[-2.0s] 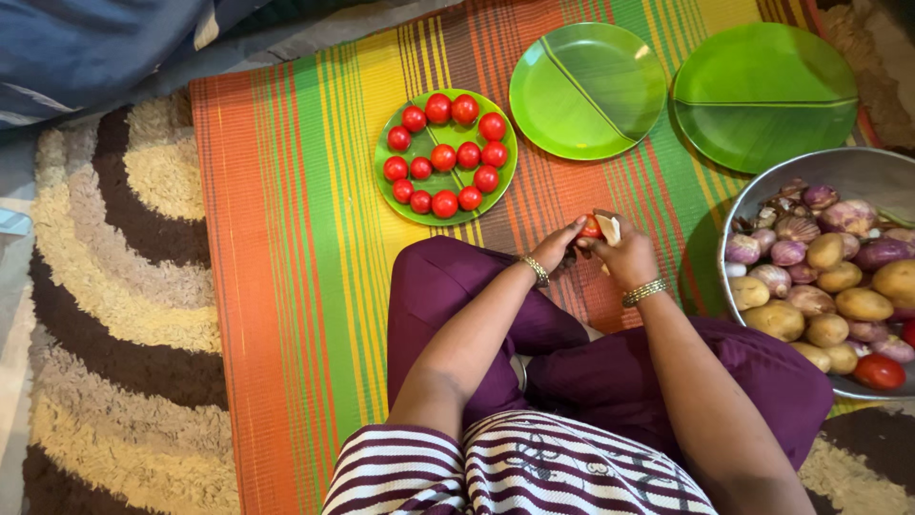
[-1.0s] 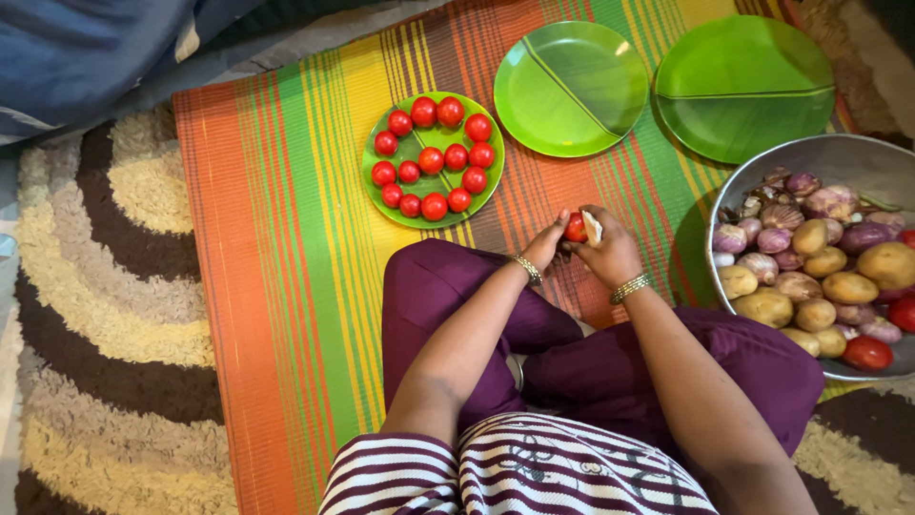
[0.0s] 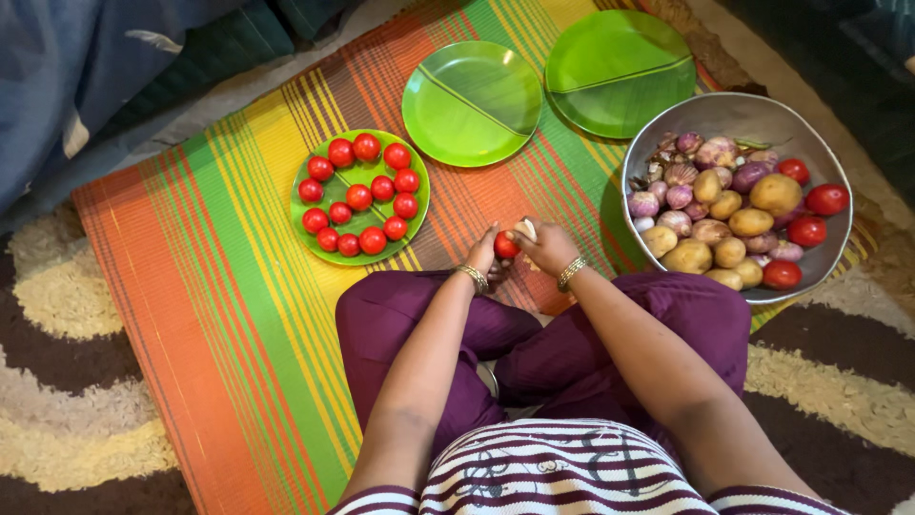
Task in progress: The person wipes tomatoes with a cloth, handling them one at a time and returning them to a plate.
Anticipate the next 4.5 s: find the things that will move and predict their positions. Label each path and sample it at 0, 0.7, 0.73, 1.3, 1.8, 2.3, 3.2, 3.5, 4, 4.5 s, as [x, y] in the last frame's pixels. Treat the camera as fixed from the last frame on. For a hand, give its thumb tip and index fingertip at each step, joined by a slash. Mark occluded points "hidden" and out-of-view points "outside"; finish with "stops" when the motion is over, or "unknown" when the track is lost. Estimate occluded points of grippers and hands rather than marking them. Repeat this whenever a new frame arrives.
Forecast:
red tomato: [506, 245] [515, 247] [517, 247] [518, 242] [526, 235] [529, 230] [524, 225] [524, 224] [517, 226] [522, 220]
small cream cloth: [526, 230] [529, 235] [532, 235] [536, 246] [545, 237] [550, 238] [541, 237] [544, 235] [537, 245] [535, 240]
left hand: [492, 221]/[507, 246] [507, 216]/[522, 244] [508, 216]/[521, 249] [504, 215]/[520, 242] [515, 226]/[523, 235] [538, 243]/[520, 227] [528, 246]/[513, 222] [532, 247]/[516, 211] [527, 243]/[507, 206] [521, 234]/[513, 201]
right hand: [509, 236]/[521, 235] [512, 239]/[520, 225] [514, 236]/[522, 227] [521, 229]/[525, 233] [527, 224]/[534, 227] [540, 212]/[544, 228] [514, 234]/[519, 226] [526, 224]/[527, 225] [527, 217]/[525, 238] [532, 209]/[521, 217]

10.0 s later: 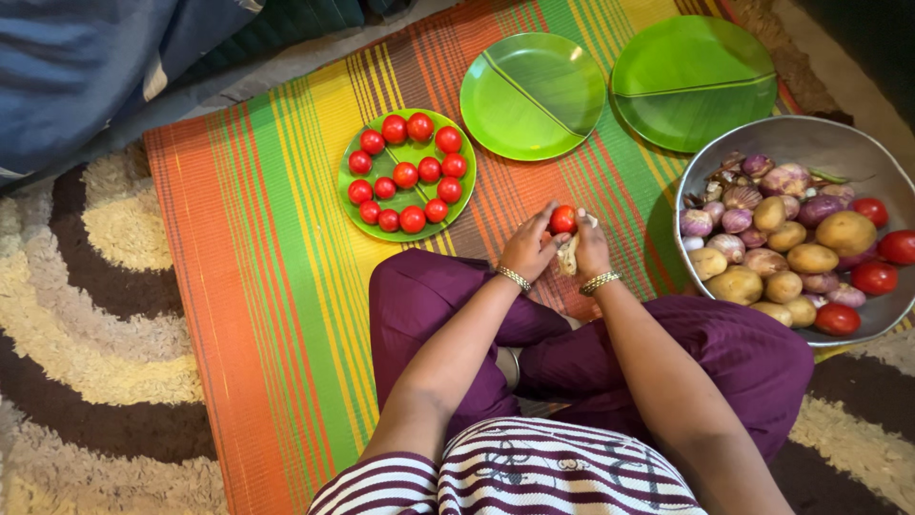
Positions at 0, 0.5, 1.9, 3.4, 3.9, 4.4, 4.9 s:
red tomato: [563, 219] [558, 216] [439, 178] [417, 193] [417, 196] [424, 197] [416, 201]
small cream cloth: [569, 250] [570, 247] [570, 253] [573, 255] [750, 203] [886, 371] outside
left hand: [570, 237]/[554, 197] [565, 234]/[555, 200] [460, 189]/[433, 168] [432, 201]/[407, 192] [421, 197]/[408, 185] [427, 197]/[422, 187] [434, 194]/[431, 185]
right hand: [584, 211]/[572, 212] [574, 216]/[572, 215] [556, 232]/[555, 223] [561, 232]/[560, 230] [733, 208]/[762, 191] [814, 313]/[841, 310] [851, 311]/[891, 296]

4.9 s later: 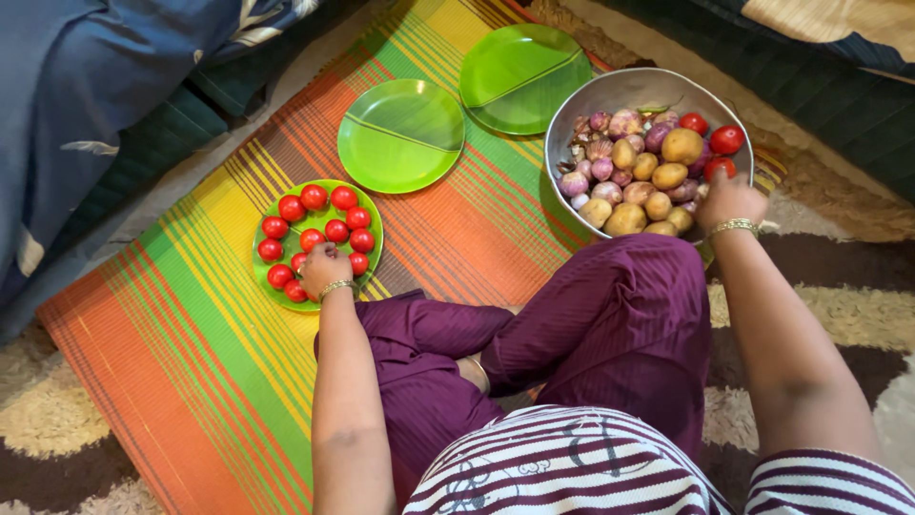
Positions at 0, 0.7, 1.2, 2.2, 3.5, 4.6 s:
oval red tomato: hidden [477, 223] [452, 247] [452, 263] [468, 252] [468, 252]
small cream cloth: [765, 226] [485, 256] [476, 267] [456, 256] [488, 281] [489, 276]
left hand: [338, 253]/[333, 247] [476, 261]/[464, 234] [466, 254]/[453, 235] [470, 275]/[476, 255] [480, 263]/[465, 237] [476, 256]/[471, 242]
right hand: [698, 204]/[716, 180] [490, 205]/[481, 209] [464, 230]/[462, 236] [448, 250]/[438, 242] [474, 223]/[477, 226] [475, 224]/[475, 235]

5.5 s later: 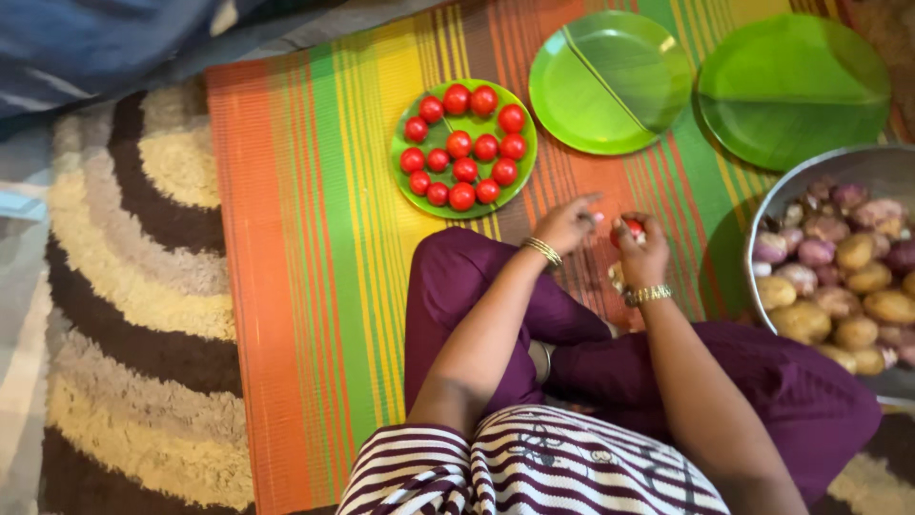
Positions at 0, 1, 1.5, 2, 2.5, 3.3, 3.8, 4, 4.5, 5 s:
oval red tomato: [629, 229] [611, 231] [610, 233] [611, 231] [609, 232] [628, 229] [619, 229] [627, 233] stops
small red tomato: [437, 159] [437, 159] [437, 159] [437, 160] [446, 162] [460, 165] stops
left hand: [595, 216]/[591, 202] [480, 166]/[446, 171] [456, 146]/[423, 155] [452, 165]/[427, 153] [448, 145]/[435, 168] [630, 235]/[619, 224] [628, 235]/[630, 214] [625, 251]/[632, 219] [628, 227]/[637, 211] [627, 259]/[630, 218]
right hand: [611, 223]/[623, 216] [592, 228]/[605, 221] [592, 229]/[606, 222] [592, 228]/[607, 223] [591, 230]/[605, 224] [651, 212]/[641, 219] [634, 218]/[634, 208] [642, 215]/[643, 219] [670, 214]/[648, 229] [635, 215]/[640, 232]

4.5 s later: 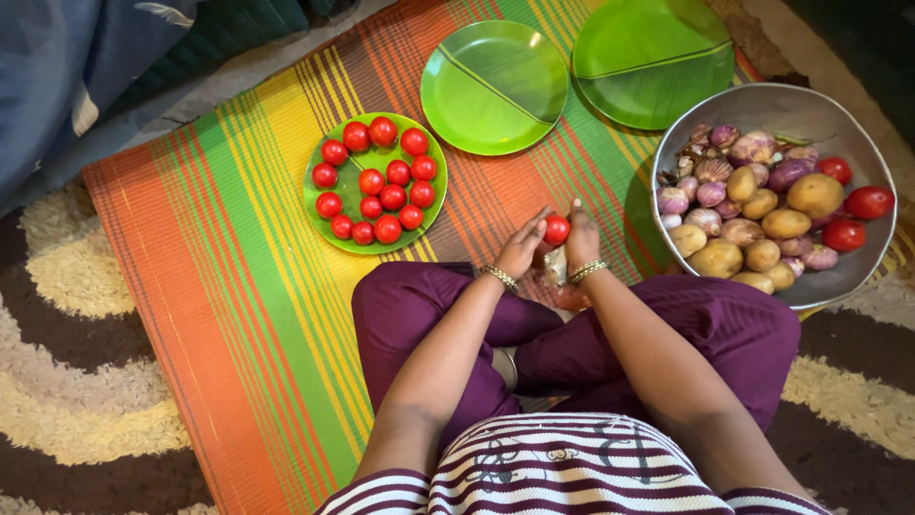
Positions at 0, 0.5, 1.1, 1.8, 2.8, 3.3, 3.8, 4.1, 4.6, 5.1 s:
oval red tomato: [555, 229] [550, 233] [548, 225] [549, 228] [529, 244] [520, 235] [534, 241] [520, 233] [524, 234] [531, 237]
small cream cloth: [556, 263] [561, 269] [552, 264] [556, 267] [542, 205] [557, 197] [548, 212] [539, 206] [547, 198] [543, 203]
left hand: [545, 224]/[551, 206] [555, 253]/[547, 214] [547, 223]/[545, 197] [561, 248]/[551, 208] [534, 221]/[540, 227] [519, 217]/[526, 217] [540, 218]/[543, 226] [525, 211]/[526, 211] [525, 208]/[526, 218] [525, 205]/[537, 218]
right hand: [581, 201]/[567, 219] [550, 210]/[560, 224] [568, 201]/[554, 217] [569, 201]/[555, 219] [583, 177]/[558, 177] [562, 194]/[566, 189] [552, 203]/[555, 196] [586, 194]/[595, 182] [562, 197]/[576, 190] [537, 221]/[552, 202]

